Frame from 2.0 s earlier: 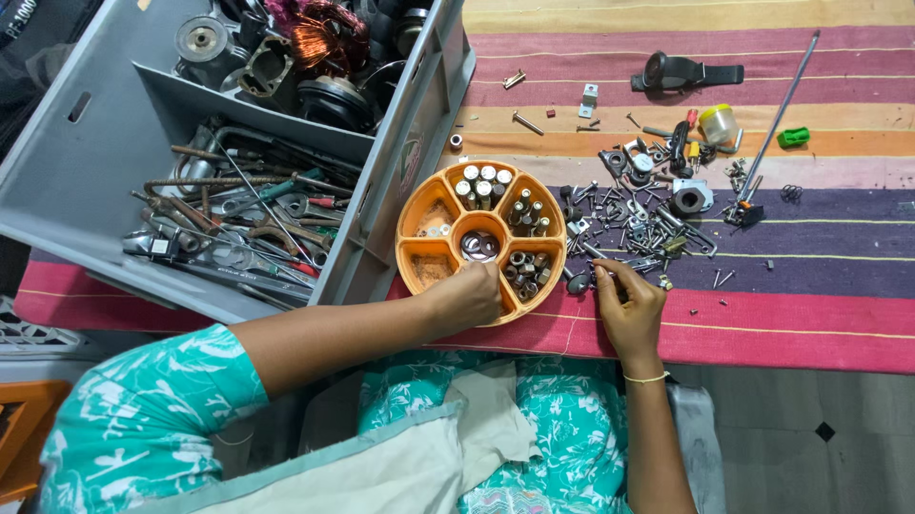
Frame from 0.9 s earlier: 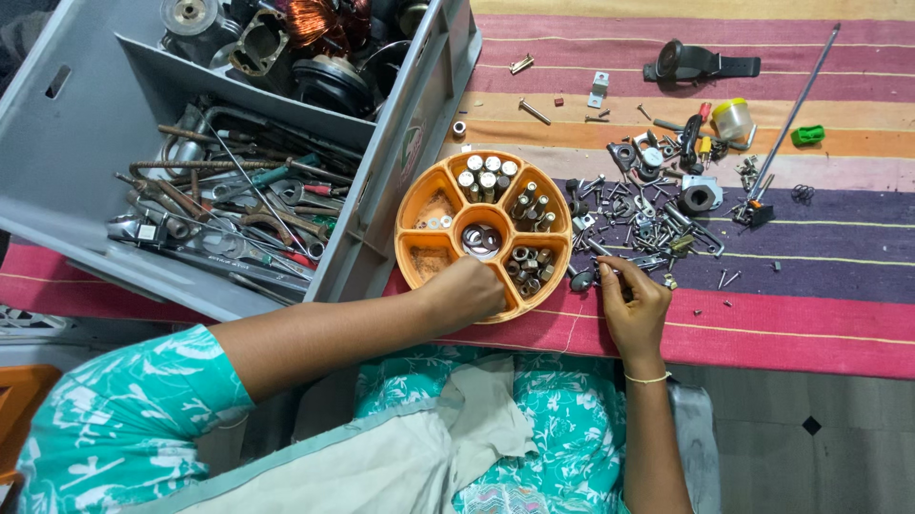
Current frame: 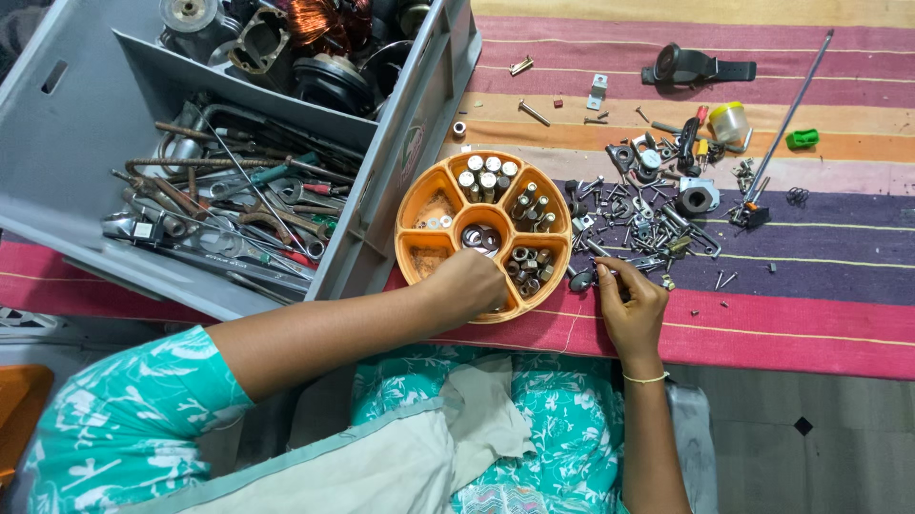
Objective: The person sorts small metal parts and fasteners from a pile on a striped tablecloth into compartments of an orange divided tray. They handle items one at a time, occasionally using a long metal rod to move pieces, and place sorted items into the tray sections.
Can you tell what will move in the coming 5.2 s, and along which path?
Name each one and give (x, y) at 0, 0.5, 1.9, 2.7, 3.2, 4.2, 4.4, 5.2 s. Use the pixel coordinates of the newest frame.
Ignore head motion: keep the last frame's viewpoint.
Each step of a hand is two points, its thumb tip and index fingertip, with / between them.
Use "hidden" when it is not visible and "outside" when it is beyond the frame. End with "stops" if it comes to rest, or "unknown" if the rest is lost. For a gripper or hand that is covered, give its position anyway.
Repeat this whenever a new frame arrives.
left hand: (482, 295)/(471, 300) (478, 298)/(469, 294) (480, 289)/(471, 295) (478, 294)/(472, 298) (467, 303)/(473, 293) (468, 298)/(474, 290) (454, 305)/(462, 305) (458, 308)/(462, 310)

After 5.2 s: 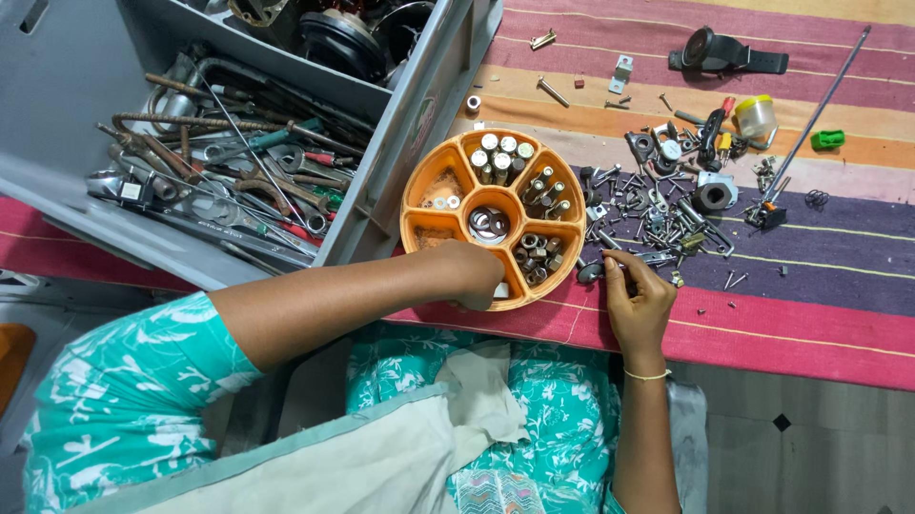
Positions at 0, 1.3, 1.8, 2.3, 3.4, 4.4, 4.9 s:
left hand: (463, 299)/(466, 301) (496, 201)/(486, 200) (488, 112)/(481, 115) (472, 86)/(463, 91) (478, 101)/(469, 104) (480, 111)/(468, 116) (482, 138)/(467, 136)
right hand: (610, 259)/(609, 251) (672, 282)/(680, 251) (504, 190)/(509, 178) (459, 161)/(454, 142) (468, 174)/(462, 155) (574, 202)/(566, 183) (685, 212)/(681, 191)

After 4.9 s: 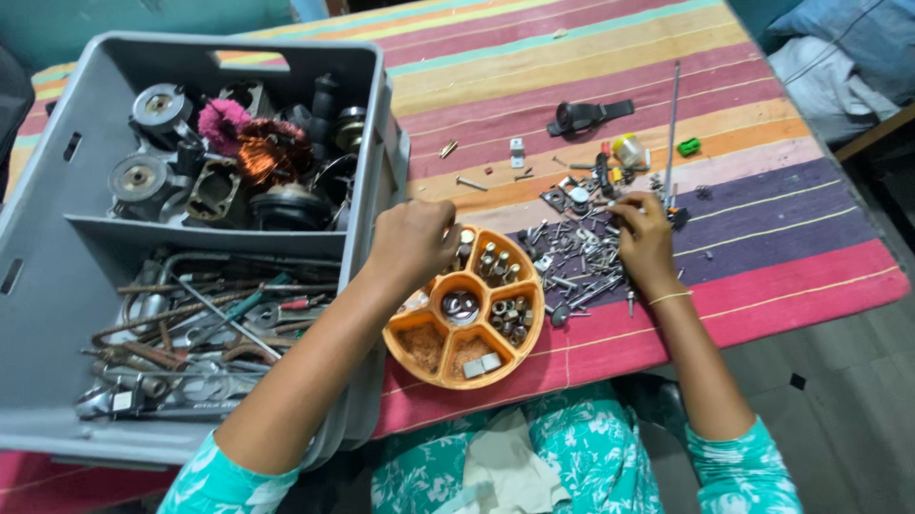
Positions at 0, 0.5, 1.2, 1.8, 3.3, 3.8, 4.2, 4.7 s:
left hand: (455, 224)/(442, 226) (452, 228)/(443, 227) (456, 231)/(441, 232) (456, 236)/(441, 235) (438, 234)/(426, 231) (454, 208)/(437, 215) (452, 211)/(437, 218) (449, 219)/(436, 222)
right hand: (623, 224)/(613, 210) (603, 294)/(606, 274) (564, 281)/(565, 260) (590, 275)/(571, 253) (469, 193)/(463, 191) (470, 232)/(460, 218) (466, 242)/(456, 224) (464, 240)/(455, 225)

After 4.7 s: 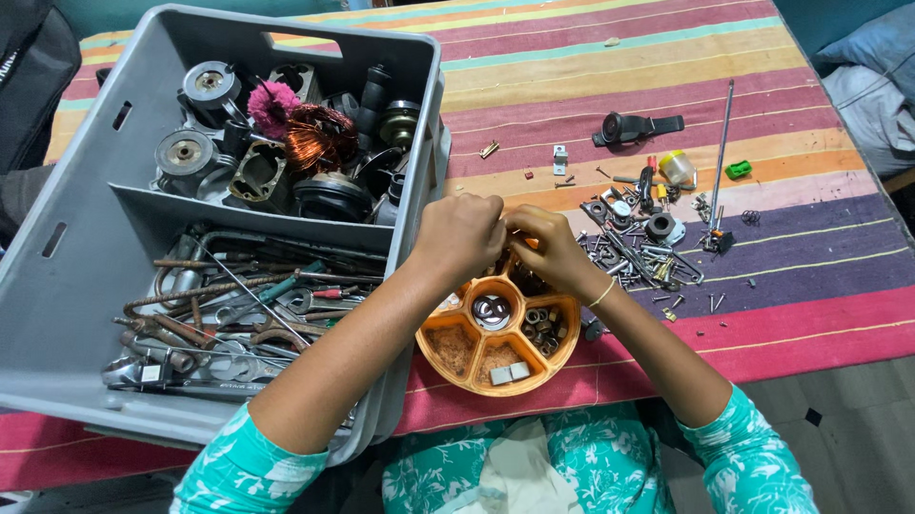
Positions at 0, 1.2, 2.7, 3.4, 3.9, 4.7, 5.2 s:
left hand: (502, 218)/(488, 220) (499, 224)/(484, 225) (496, 216)/(482, 218) (497, 216)/(483, 218) (485, 264)/(498, 265) (474, 274)/(487, 270) (468, 278)/(476, 264)
right hand: (512, 241)/(503, 225) (511, 242)/(507, 228) (507, 244)/(507, 229) (506, 250)/(507, 236) (537, 231)/(540, 225) (509, 253)/(514, 242) (510, 262)/(510, 251)

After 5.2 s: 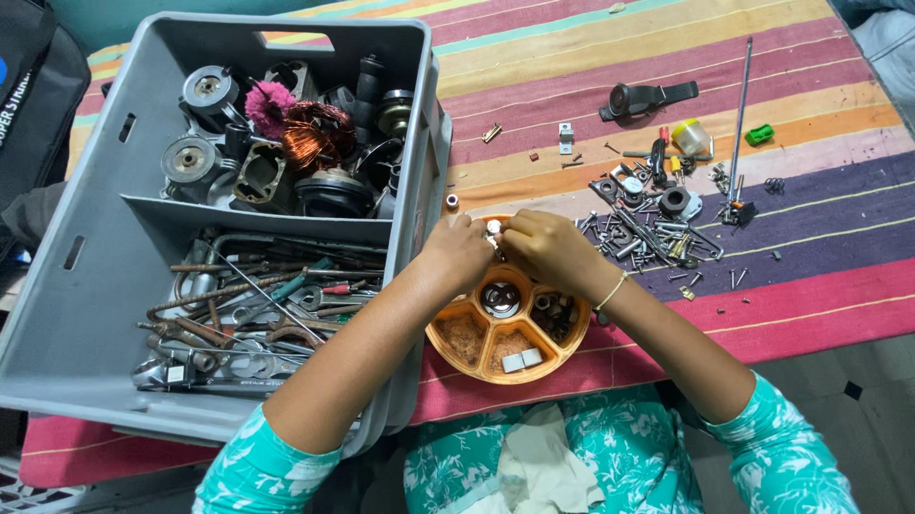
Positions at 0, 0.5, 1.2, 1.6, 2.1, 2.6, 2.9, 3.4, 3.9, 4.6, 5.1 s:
dark round bushing: (673, 200) (673, 200) (673, 200) (673, 200) (673, 200) (673, 200) (673, 200) (687, 199) (700, 197) (692, 208) (692, 208)
left hand: (469, 271)/(477, 257) (473, 271)/(479, 259) (444, 175)/(455, 166) (448, 171)/(456, 166) (443, 170)/(455, 161) (449, 170)/(453, 168) (449, 175)/(454, 175) (459, 194)/(458, 195) (468, 214)/(461, 212) (470, 219)/(466, 215) (471, 223)/(469, 221)
right hand: (509, 254)/(508, 242) (517, 269)/(505, 246) (505, 255)/(507, 245) (464, 236)/(470, 218) (467, 246)/(460, 230) (474, 232)/(464, 216) (580, 217)/(579, 209) (620, 255)/(636, 214) (697, 197)/(698, 188) (638, 229)/(639, 219) (652, 225)/(654, 192)

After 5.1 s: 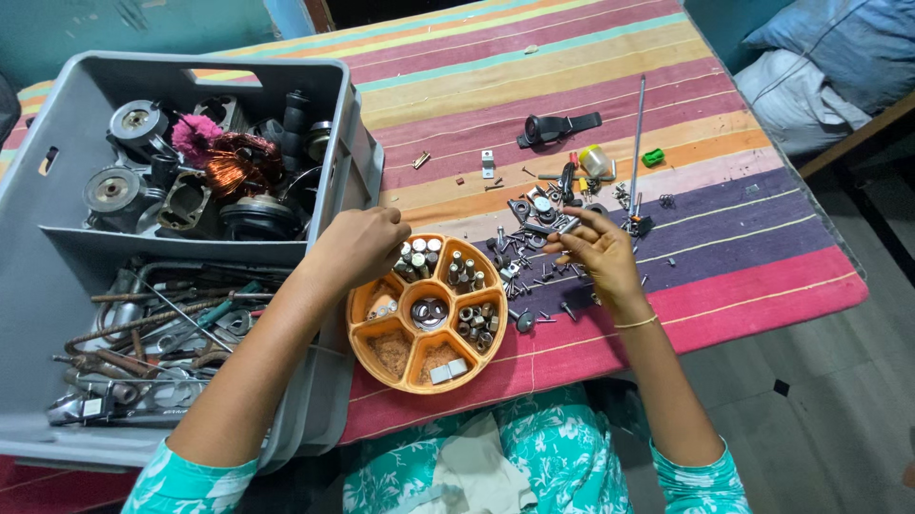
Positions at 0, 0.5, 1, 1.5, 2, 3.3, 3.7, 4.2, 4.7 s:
long metal rod: (638, 144) (638, 144) (638, 144) (646, 144) (635, 161) (436, 176) (480, 171) (471, 163) (463, 156)
short silver metal pin: hidden hidden (519, 231) (477, 232) (463, 216) (418, 173) (415, 170) (418, 165) (422, 166)
left hand: (397, 240)/(396, 238) (400, 246)/(400, 240) (463, 251)/(465, 217) (472, 234)/(474, 228) (456, 218)/(457, 210) (407, 177)/(412, 174) (406, 177)/(413, 174) (413, 172)/(411, 169) (417, 178)/(417, 174)
right hand: (565, 236)/(566, 206) (678, 225)/(682, 212) (532, 237)/(528, 223) (618, 203)/(636, 182) (633, 212)/(640, 211) (510, 249)/(503, 262) (513, 243)/(506, 261) (549, 225)/(542, 241) (506, 260)/(505, 284)

